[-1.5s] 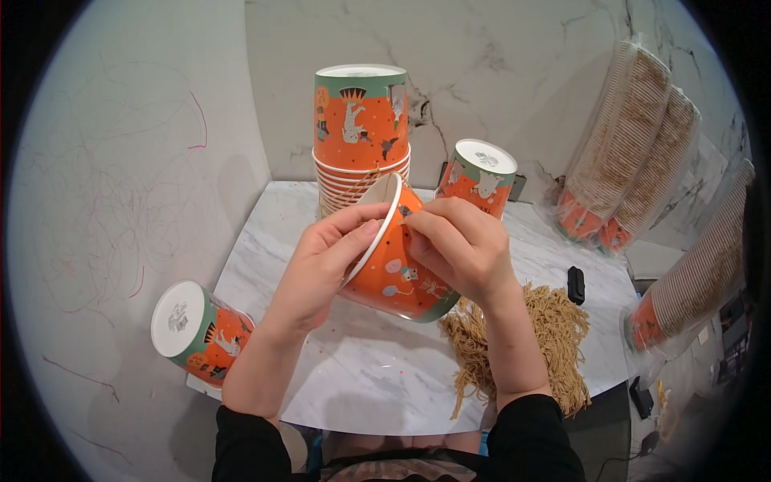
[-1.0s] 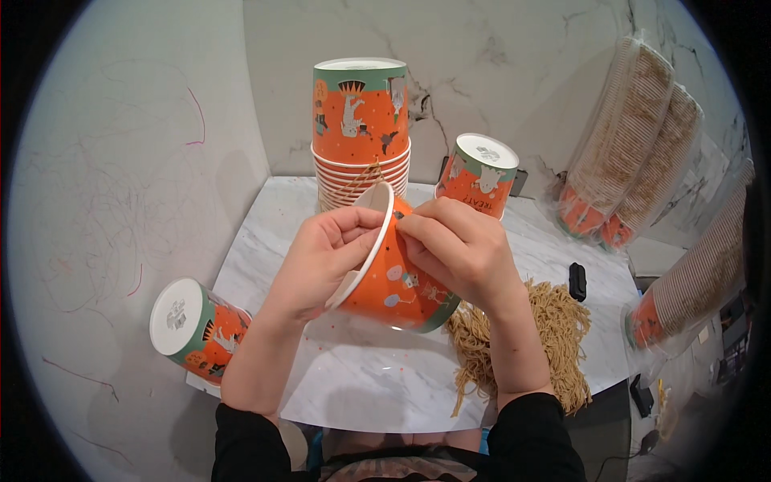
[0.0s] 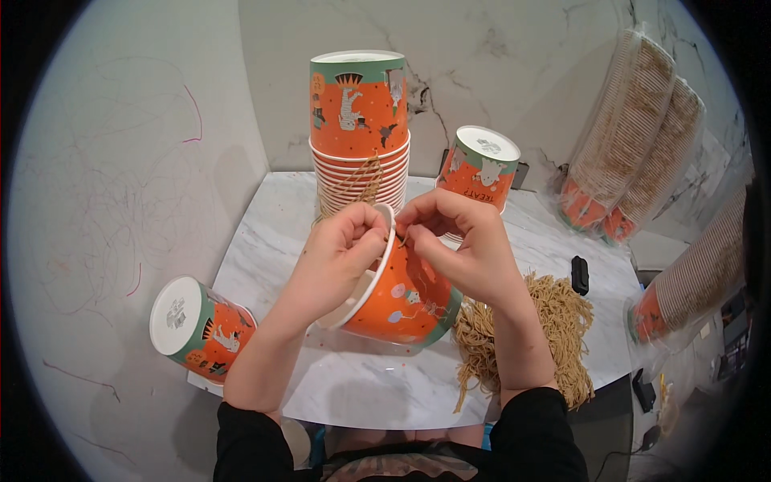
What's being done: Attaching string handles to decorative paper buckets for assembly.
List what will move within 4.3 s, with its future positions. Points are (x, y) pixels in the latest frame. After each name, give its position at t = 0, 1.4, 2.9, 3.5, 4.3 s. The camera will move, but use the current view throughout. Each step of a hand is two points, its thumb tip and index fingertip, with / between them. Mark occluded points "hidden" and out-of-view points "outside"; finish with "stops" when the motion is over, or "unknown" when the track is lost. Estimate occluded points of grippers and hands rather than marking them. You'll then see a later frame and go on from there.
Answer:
orange and green paper bucket: (393, 287) (396, 322) (396, 323) (395, 323) (395, 329)
tan twine string: (401, 239) (376, 325) (360, 330) (360, 325) (365, 331)
left hand: (380, 232)/(382, 236) (379, 236)/(379, 248) (374, 249)/(368, 246) (380, 251)/(369, 238) (376, 258)/(378, 257)
right hand: (414, 232)/(405, 219) (405, 257)/(399, 249) (389, 244)/(392, 245) (386, 248)/(384, 237) (395, 267)/(399, 254)

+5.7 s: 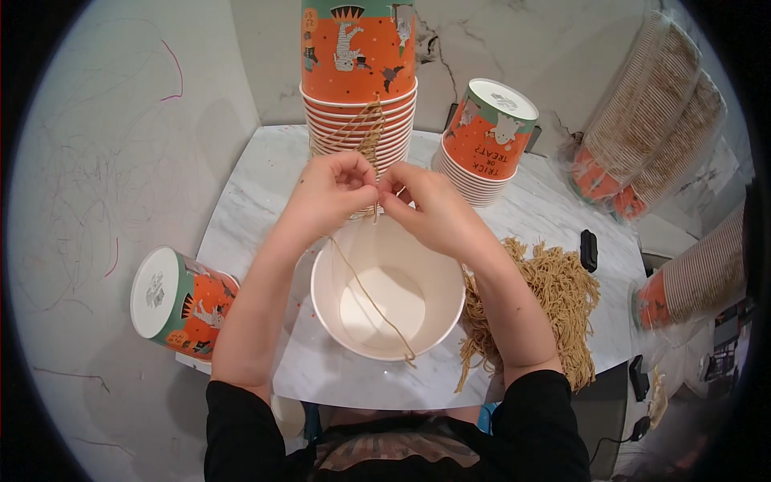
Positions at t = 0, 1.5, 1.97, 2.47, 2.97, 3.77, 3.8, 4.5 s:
orange and green paper bucket: (388, 287) (369, 280) (372, 274) stops
tan twine string: (361, 289) (341, 277) (349, 278) (351, 276) (349, 274) (349, 272) (349, 272) (342, 274)
left hand: (374, 192)/(372, 189) (375, 183)/(372, 174) (371, 183)/(361, 178) (368, 184)/(357, 179) (358, 195)/(360, 192) (364, 192)/(361, 194) (363, 192)/(361, 194) (350, 191)/(345, 196)
right hand: (383, 198)/(388, 197) (386, 181)/(389, 183) (381, 188)/(384, 190) (381, 188)/(384, 183) (378, 186)/(379, 184) (378, 193)/(382, 186) (377, 193)/(381, 187) (377, 204)/(385, 198)

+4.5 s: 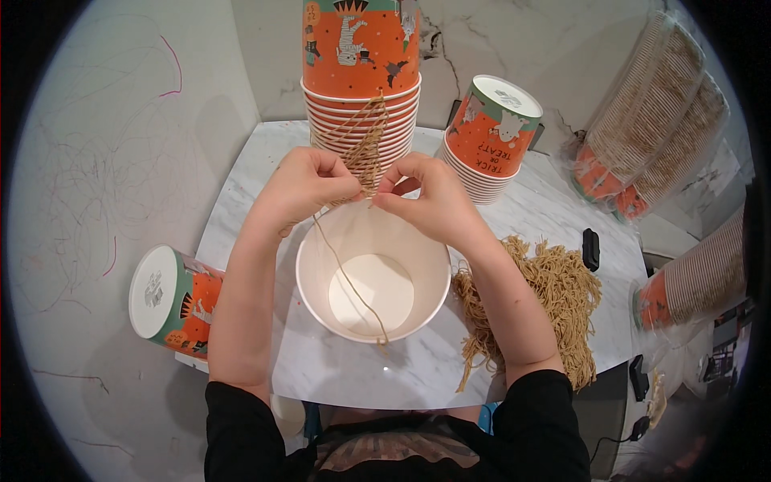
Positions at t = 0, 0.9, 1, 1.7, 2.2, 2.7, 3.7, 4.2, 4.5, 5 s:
orange and green paper bucket: (373, 271) (370, 279) (370, 280) (370, 278) (371, 277) (374, 272) (372, 274) (358, 275) (357, 267) (411, 223)
tan twine string: (345, 272) (346, 277) (346, 277) (347, 278) (355, 271) (353, 269) (341, 284) (321, 274) (320, 246) hidden
left hand: (352, 188)/(348, 193) (352, 187)/(348, 190) (354, 189)/(350, 191) (351, 180)/(345, 181) (364, 181)/(360, 168) (349, 162)/(339, 145) (315, 172)/(315, 155) (315, 196)/(315, 176) (336, 187)/(336, 161) (331, 161)/(359, 142)
right hand: (380, 201)/(389, 195) (375, 210)/(385, 204) (373, 205)/(380, 199) (380, 194)/(381, 187) (374, 188)/(379, 182) (375, 188)/(373, 188) (386, 202)/(378, 204) (434, 249)/(411, 232) (437, 254)/(427, 239) (456, 146)/(446, 153)

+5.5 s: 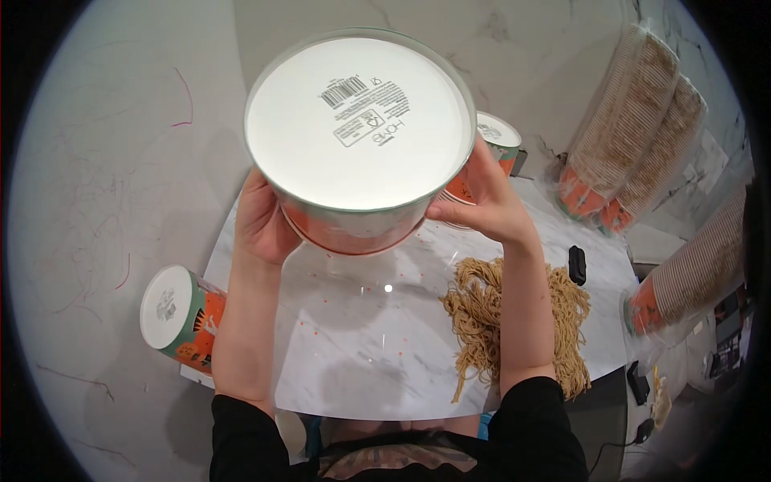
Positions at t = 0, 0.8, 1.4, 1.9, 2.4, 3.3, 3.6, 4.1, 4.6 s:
orange and green paper bucket: (360, 145) (289, 25) (343, 29) (353, 63) (354, 78) stops
orange and green paper bucket: (494, 147) (494, 147) (494, 147) (494, 147) (463, 161) (469, 150) (482, 117) (477, 183) (374, 295)
left hand: (268, 146)/(305, 130) (189, 143)/(258, 128) (211, 158)/(244, 151) (226, 159)/(250, 156) (230, 160)/(251, 158) (235, 161)/(249, 159) (278, 169)/(281, 144) (447, 462)/outside outside/(450, 467)
right hand: (426, 214)/(435, 120) (317, 70)/outside (327, 38)/outside (330, 76)/(421, 40) (458, 125)/(468, 110) (487, 129)/(491, 116) (510, 100)/(518, 89) (547, 229)/(555, 218) (436, 294)/(438, 286)

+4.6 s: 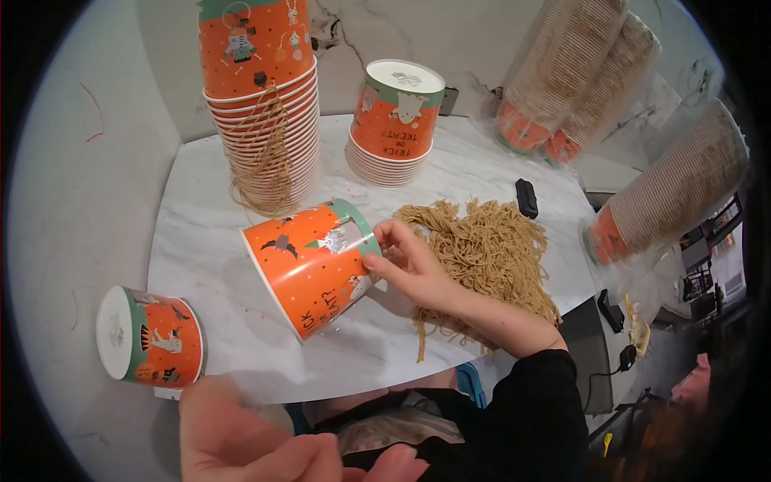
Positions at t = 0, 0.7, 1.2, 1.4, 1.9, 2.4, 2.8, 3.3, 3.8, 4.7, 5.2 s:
orange and green paper bucket: (313, 265) (310, 238) (310, 238) (310, 238) (310, 238) (310, 238) (310, 231) (322, 233) (301, 232) (286, 233) (296, 234)
tan twine string: hidden (432, 200) (254, 145) (269, 169) (295, 170) (307, 179) (351, 137) (342, 156) (292, 225) (261, 247) (281, 251)
left hand: (402, 465)/(418, 453) (341, 360)/(353, 339) (275, 186)/(264, 153) (250, 183)/(251, 177) (285, 199)/(283, 179) (280, 198)/(280, 193) (255, 188)/(238, 193) (292, 247)/(272, 179) (278, 273)/(268, 214) (248, 258)/(263, 210) (265, 266)/(275, 221)
right hand: (380, 252)/(382, 243) (428, 197)/(430, 196) (273, 122)/(279, 118) (285, 154)/(288, 149) (313, 165)/(314, 157) (313, 186)/(307, 173) (329, 151)/(331, 141) (333, 166)/(333, 157) (323, 238)/(326, 231) (300, 266)/(284, 253) (321, 263)/(310, 255)

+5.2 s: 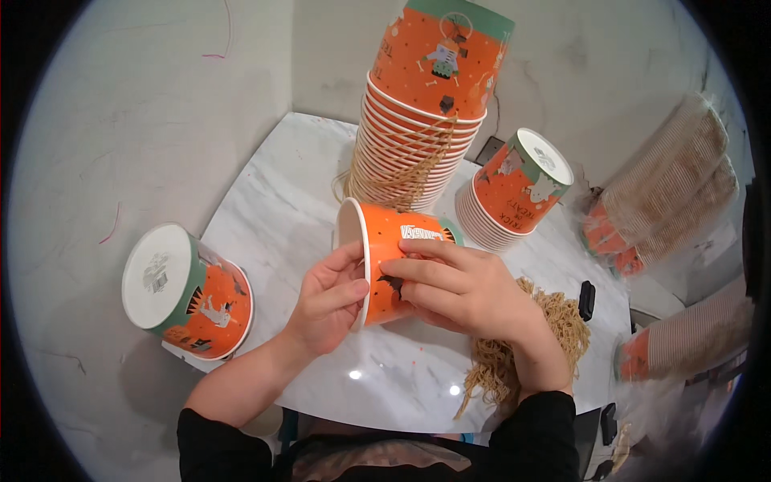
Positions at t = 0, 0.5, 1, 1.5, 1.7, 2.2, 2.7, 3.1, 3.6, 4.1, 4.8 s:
orange and green paper bucket: (392, 259) (400, 260) (395, 254) (394, 259) (392, 258) (392, 257) (393, 260) (374, 287) (448, 363) (413, 375) (399, 390)
tan twine string: (385, 276) (387, 283) (385, 288) (396, 291) (393, 287) (393, 284) (390, 287) (391, 285) (449, 280) (429, 294) (409, 307)
left hand: (363, 285)/(384, 241) (364, 285)/(382, 256) (367, 278)/(386, 267) (359, 272)/(368, 279) (375, 278)/(377, 280) (371, 287)/(384, 273) (377, 285)/(388, 275) (339, 287)/(335, 279) (441, 266)/(442, 262) (420, 289)/(424, 275) (383, 294)/(396, 294)
right hand: (420, 303)/(417, 293) (425, 314)/(416, 298) (424, 314)/(415, 300) (416, 297)/(417, 285) (410, 294)/(415, 278) (410, 291)/(408, 278) (411, 295)/(405, 281) (425, 289)/(416, 283) (461, 298)/(460, 285) (428, 280)/(425, 279) (454, 303)/(435, 296)

